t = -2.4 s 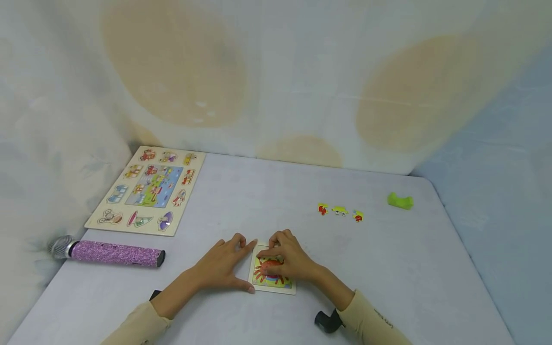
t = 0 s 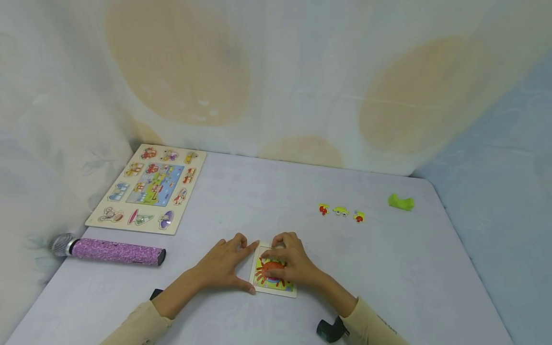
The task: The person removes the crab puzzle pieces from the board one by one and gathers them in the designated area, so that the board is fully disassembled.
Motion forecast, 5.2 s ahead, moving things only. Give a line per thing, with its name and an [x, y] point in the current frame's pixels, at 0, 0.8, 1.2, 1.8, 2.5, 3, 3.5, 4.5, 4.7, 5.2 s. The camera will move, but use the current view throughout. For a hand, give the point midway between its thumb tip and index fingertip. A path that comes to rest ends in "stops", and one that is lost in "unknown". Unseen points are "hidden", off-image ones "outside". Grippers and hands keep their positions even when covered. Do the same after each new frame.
yellow and orange crab side puzzle piece: [263, 265] [264, 263] [265, 262] [285, 249] [323, 227] [326, 225] stops
left hand: [259, 266] [259, 265] [259, 266] [259, 266] [259, 266] [259, 265] [260, 264] [269, 259] stops
right hand: [264, 264] [266, 260] [266, 262] [285, 249] [326, 228] [320, 229] [282, 258] [278, 262] stops

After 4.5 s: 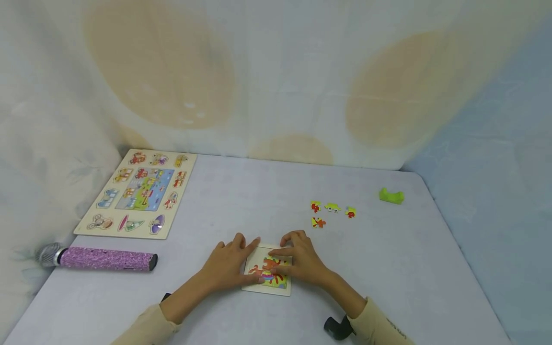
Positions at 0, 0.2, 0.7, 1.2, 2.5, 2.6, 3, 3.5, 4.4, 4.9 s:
orange crab body puzzle piece: [270, 264] [269, 264] [269, 264] [268, 264] [262, 265] [262, 265] [262, 265] [298, 249] [335, 224] hidden
left hand: [262, 259] [262, 260] [262, 260] [262, 260] [254, 267] stops
right hand: [271, 261] [271, 262] [270, 262] [273, 264] [261, 265] [261, 265] [261, 266] [298, 249] [336, 223] [306, 243]

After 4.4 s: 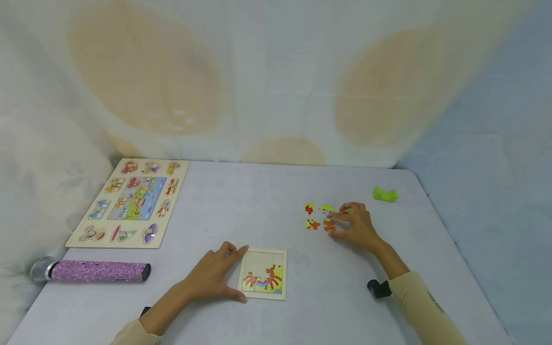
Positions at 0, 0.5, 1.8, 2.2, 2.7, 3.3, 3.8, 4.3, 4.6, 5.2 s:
yellow and orange crab side puzzle piece: [276, 271] [276, 271] [276, 272] [276, 272] [276, 272] [276, 270] [276, 270] [276, 268] [275, 266] [315, 249]
left hand: [249, 272] [250, 272] [262, 265] [262, 267] [262, 267] [262, 267] [248, 271] stops
right hand: [330, 224] [299, 246] [273, 276] [273, 277] [273, 276] [278, 268] [279, 271] [279, 269] [279, 267] [321, 252]

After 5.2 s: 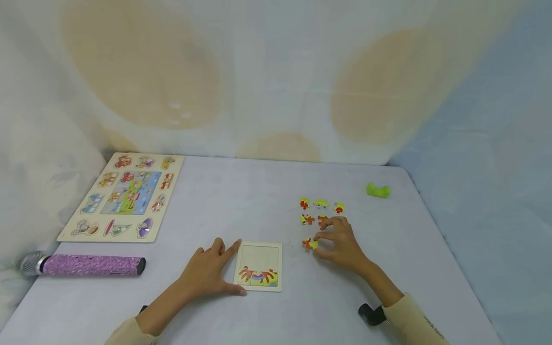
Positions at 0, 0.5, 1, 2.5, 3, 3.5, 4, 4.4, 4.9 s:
yellow and orange crab side puzzle piece: [310, 243] [338, 229] stops
right hand: [315, 246] [342, 233] [340, 228] [247, 276] [247, 275] [248, 275] [249, 269] [247, 275] [247, 275]

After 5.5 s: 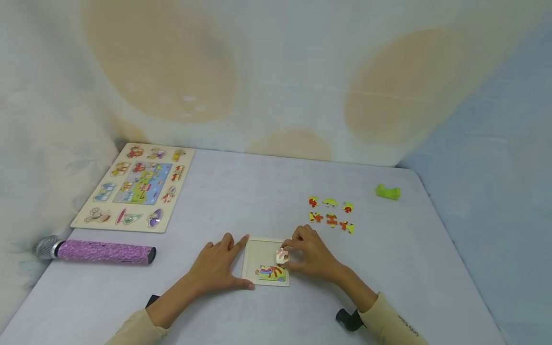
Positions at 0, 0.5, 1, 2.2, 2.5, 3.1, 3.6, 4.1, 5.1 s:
crab legs corner puzzle piece: [282, 256] [311, 235] stops
left hand: [253, 260] [253, 261] [253, 261] [253, 261] [257, 260] [267, 265] [266, 266] [265, 268] [250, 260]
right hand: [284, 256] [314, 238] [305, 243] [279, 268] [282, 265] [281, 264] [281, 265] [280, 266] [269, 269]

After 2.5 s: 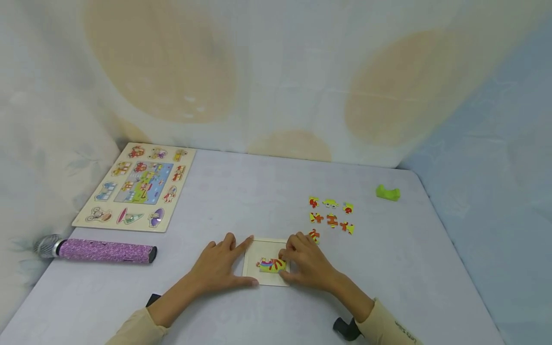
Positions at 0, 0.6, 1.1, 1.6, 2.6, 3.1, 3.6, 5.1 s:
left hand: [257, 260] [268, 265] [267, 266] [266, 268] [250, 260] stops
right hand: [282, 265] [282, 264] [282, 265] [280, 266] [269, 269] [265, 268] [268, 269] [304, 250]

